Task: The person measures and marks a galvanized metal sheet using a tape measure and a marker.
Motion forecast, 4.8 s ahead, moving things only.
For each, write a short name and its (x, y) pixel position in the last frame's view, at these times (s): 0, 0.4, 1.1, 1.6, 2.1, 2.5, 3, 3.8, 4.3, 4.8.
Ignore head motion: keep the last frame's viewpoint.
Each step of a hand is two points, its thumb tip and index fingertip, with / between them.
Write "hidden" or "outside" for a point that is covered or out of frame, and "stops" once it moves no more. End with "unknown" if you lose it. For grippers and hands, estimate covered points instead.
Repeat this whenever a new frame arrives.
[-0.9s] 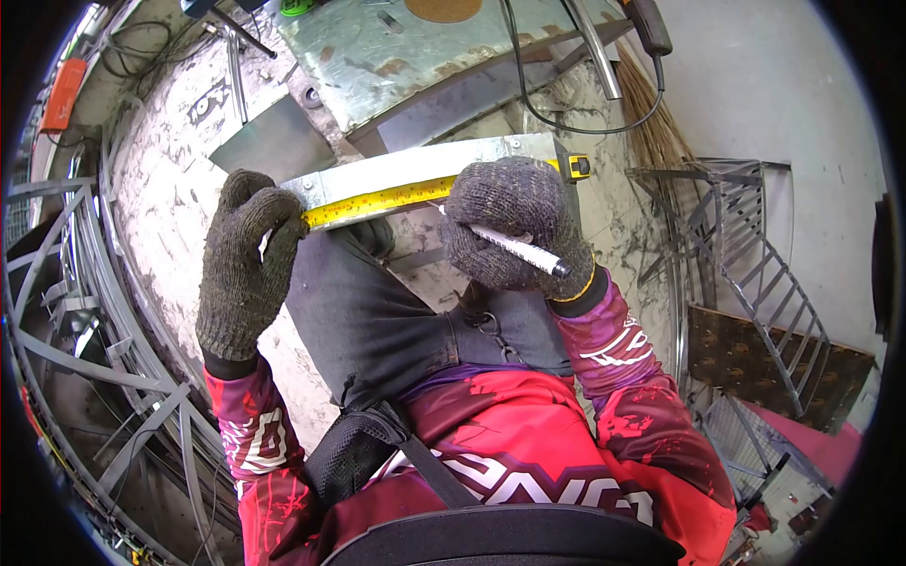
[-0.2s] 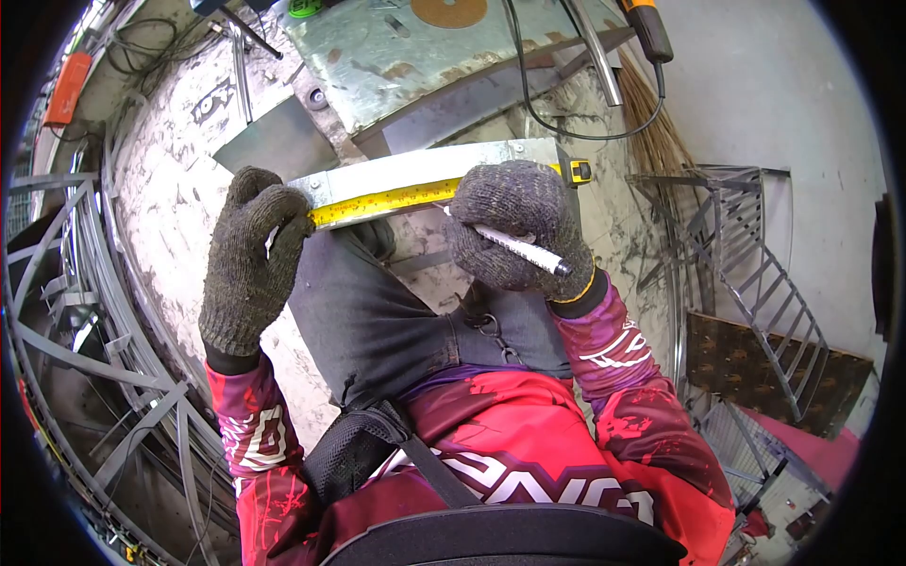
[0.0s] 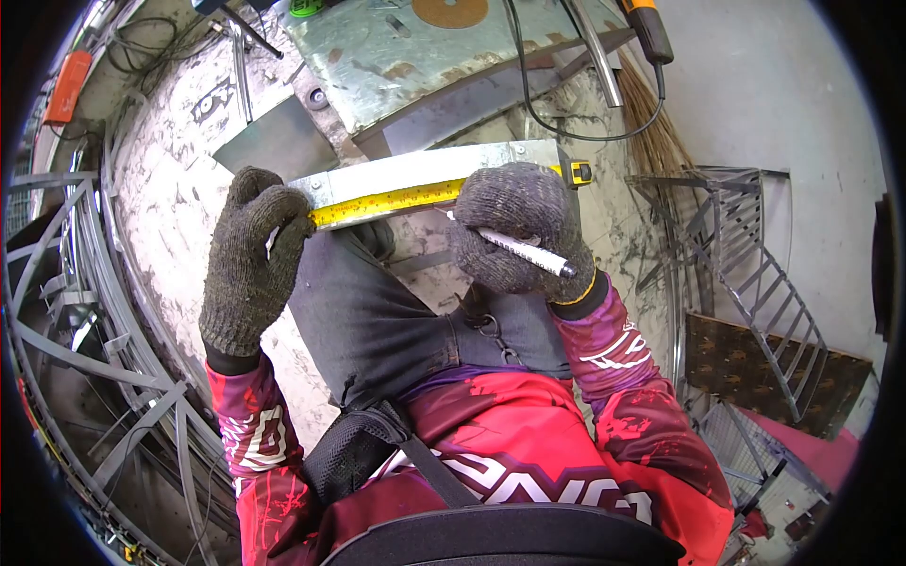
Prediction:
galvanized sheet metal tray: (420, 175) (420, 177) (418, 175) (436, 179) (436, 206) (430, 196) (417, 183) (459, 190) (455, 211) (425, 213)
yellow and black tape measure: (578, 173) (577, 173) (583, 169) (579, 177) (582, 278) (562, 182) (430, 0) (444, 8) stops
white marker pen: (520, 248) (517, 247) (569, 236) (593, 194) (627, 311) (631, 231) outside (581, 186) (574, 186) (586, 177)
left hand: (303, 220)/(296, 217) (301, 220)/(296, 216) (300, 223)/(296, 212) (298, 221)/(295, 214) (397, 305)/(394, 293) (352, 220)/(332, 153) (398, 217)/(363, 148) (403, 245)/(380, 183) (361, 239)/(338, 164) (257, 186)/(322, 179)
right hand: (460, 247)/(456, 217) (456, 242)/(453, 215) (496, 214)/(496, 188) (554, 197)/(571, 152) (596, 285)/(601, 251) (563, 217)/(583, 153) outside (558, 162)/(549, 152) (548, 163)/(539, 153) (549, 153)/(539, 143)

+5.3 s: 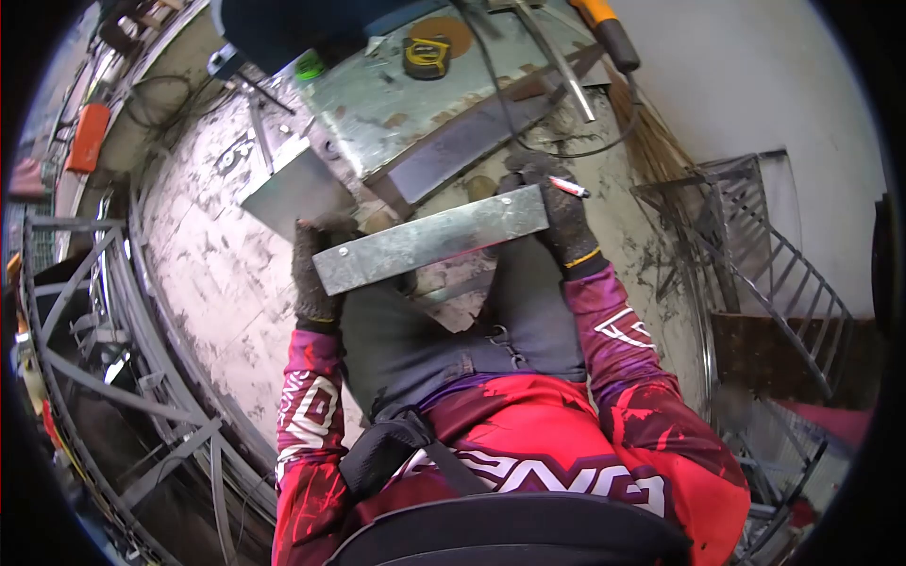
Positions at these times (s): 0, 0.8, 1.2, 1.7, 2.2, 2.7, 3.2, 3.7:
galvanized sheet metal tray: (432, 242) (448, 270) (429, 218) (422, 203) (406, 237) (411, 243) (413, 239) (416, 236)
white marker pen: (565, 185) (574, 201) (583, 144) (637, 124) (623, 257) (543, 310) (543, 310) (537, 306)
left hand: (294, 223)/(338, 220) (324, 266)/(361, 257) (274, 218)/(322, 213) (196, 212)/(279, 199) (249, 253)/(270, 191) (316, 286)/(315, 237) (322, 279)/(315, 235) (320, 291)/(317, 240)
right hand: (527, 171)/(516, 169) (545, 204)/(532, 191) (522, 161)/(519, 144) (562, 135)/(567, 105) (562, 232)/(552, 207) (504, 293)/(496, 281) (503, 286)/(493, 277) (503, 283)/(488, 275)

